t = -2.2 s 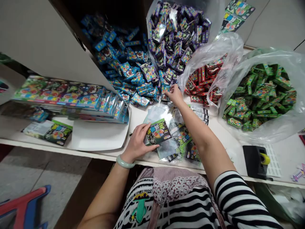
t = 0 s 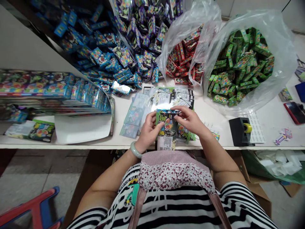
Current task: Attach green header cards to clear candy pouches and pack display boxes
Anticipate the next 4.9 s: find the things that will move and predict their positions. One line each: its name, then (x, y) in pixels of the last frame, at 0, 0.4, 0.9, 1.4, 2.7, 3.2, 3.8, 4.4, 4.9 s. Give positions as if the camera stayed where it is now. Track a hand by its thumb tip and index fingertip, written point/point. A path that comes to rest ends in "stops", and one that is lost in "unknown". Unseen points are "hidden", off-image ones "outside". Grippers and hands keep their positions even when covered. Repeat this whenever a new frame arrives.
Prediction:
clear candy pouch with green and black header card: (166, 127) (162, 131) (161, 132) (161, 138) (158, 131) (155, 133) (158, 133) (160, 140) (151, 147)
small blue candy packet: (168, 112) (161, 119) (162, 118) (160, 124) (158, 119) (154, 123) (158, 120) hidden hidden
left hand: (120, 121)/(115, 109) (118, 130)/(112, 115) (117, 130)/(114, 117) (116, 128)/(116, 124) (115, 118)/(113, 119) (112, 124)/(109, 127) (115, 125)/(115, 126) (114, 122)/(114, 119) (116, 117)/(114, 114)
right hand: (131, 116)/(126, 108) (128, 124)/(124, 121) (128, 124)/(128, 114) (126, 128)/(122, 125) (121, 119)/(125, 119) (123, 127)/(122, 128) (128, 126)/(125, 127) (125, 121)/(122, 120) (171, 119)/(170, 118)

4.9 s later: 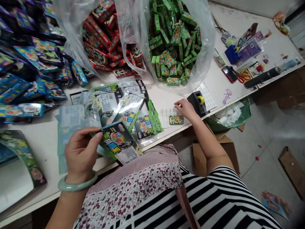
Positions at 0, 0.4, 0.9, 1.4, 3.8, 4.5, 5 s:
clear candy pouch with green and black header card: (119, 141) (121, 140) (120, 129) (113, 124) hidden hidden hidden
left hand: (61, 131)/(56, 128) (63, 130)/(57, 128) (59, 135)/(60, 134) (64, 132)/(57, 133) unknown
right hand: (132, 104)/(130, 103) (134, 106)/(134, 107) (60, 130)/(68, 129) (59, 127)/(68, 126) unknown

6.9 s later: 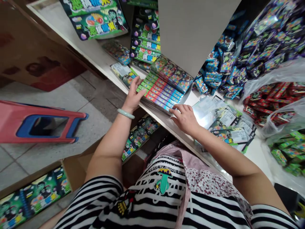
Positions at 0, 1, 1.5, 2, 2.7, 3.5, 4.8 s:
thick stack of filled candy pouches: (159, 94) (164, 96) (161, 108) (160, 108) (160, 103) (165, 104) (161, 110)
thin bunch of filled candy pouches: (172, 74) (176, 77) (171, 90) (172, 87) (174, 81) hidden (207, 82)
left hand: (104, 90)/(99, 75) (123, 88)/(123, 85) (122, 88)/(122, 85) (121, 89)/(121, 86) (121, 89)/(120, 87) (120, 83)/(121, 80) (125, 83)/(132, 84)
right hand: (129, 113)/(126, 107) (125, 80)/(127, 71) (119, 69)/(127, 80) unknown

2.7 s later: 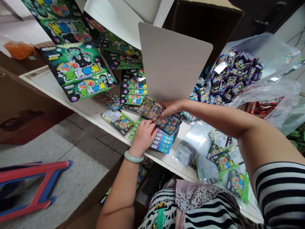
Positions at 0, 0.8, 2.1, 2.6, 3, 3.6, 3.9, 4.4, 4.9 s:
thick stack of filled candy pouches: (154, 137) (159, 137) (157, 142) (156, 136) (160, 134) (159, 132) (156, 128) (149, 124) (149, 124)
thin bunch of filled candy pouches: (160, 115) hidden (187, 114) (186, 111) (187, 110) (159, 98) (154, 94) (154, 106) (159, 107)
left hand: (115, 127)/(114, 124) (113, 122)/(113, 119) (117, 121)/(124, 119) (118, 117)/(117, 107) (122, 119)/(121, 117) (119, 120)/(120, 116) (117, 120)/(121, 116) (99, 110)/(99, 108) (106, 105)/(107, 107)

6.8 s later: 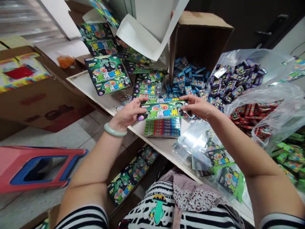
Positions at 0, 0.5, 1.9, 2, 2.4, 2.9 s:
green printed display box with white-lined lid: (162, 116) (159, 120) (154, 118) stops
right hand: (135, 102)/(135, 97) (135, 115)/(133, 105) (138, 137)/(133, 128) stops

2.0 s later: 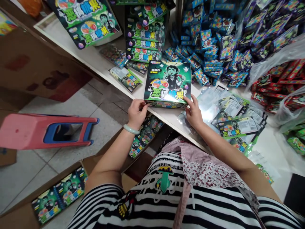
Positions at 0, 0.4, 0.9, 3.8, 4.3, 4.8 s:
green printed display box with white-lined lid: (168, 83) (167, 83) (166, 83) hidden hidden (165, 99)
right hand: (144, 106)/(139, 96) (145, 107)/(141, 95) (145, 106)/(140, 96) outside/(268, 220) (255, 212)/(252, 214) (255, 180)/(248, 176)

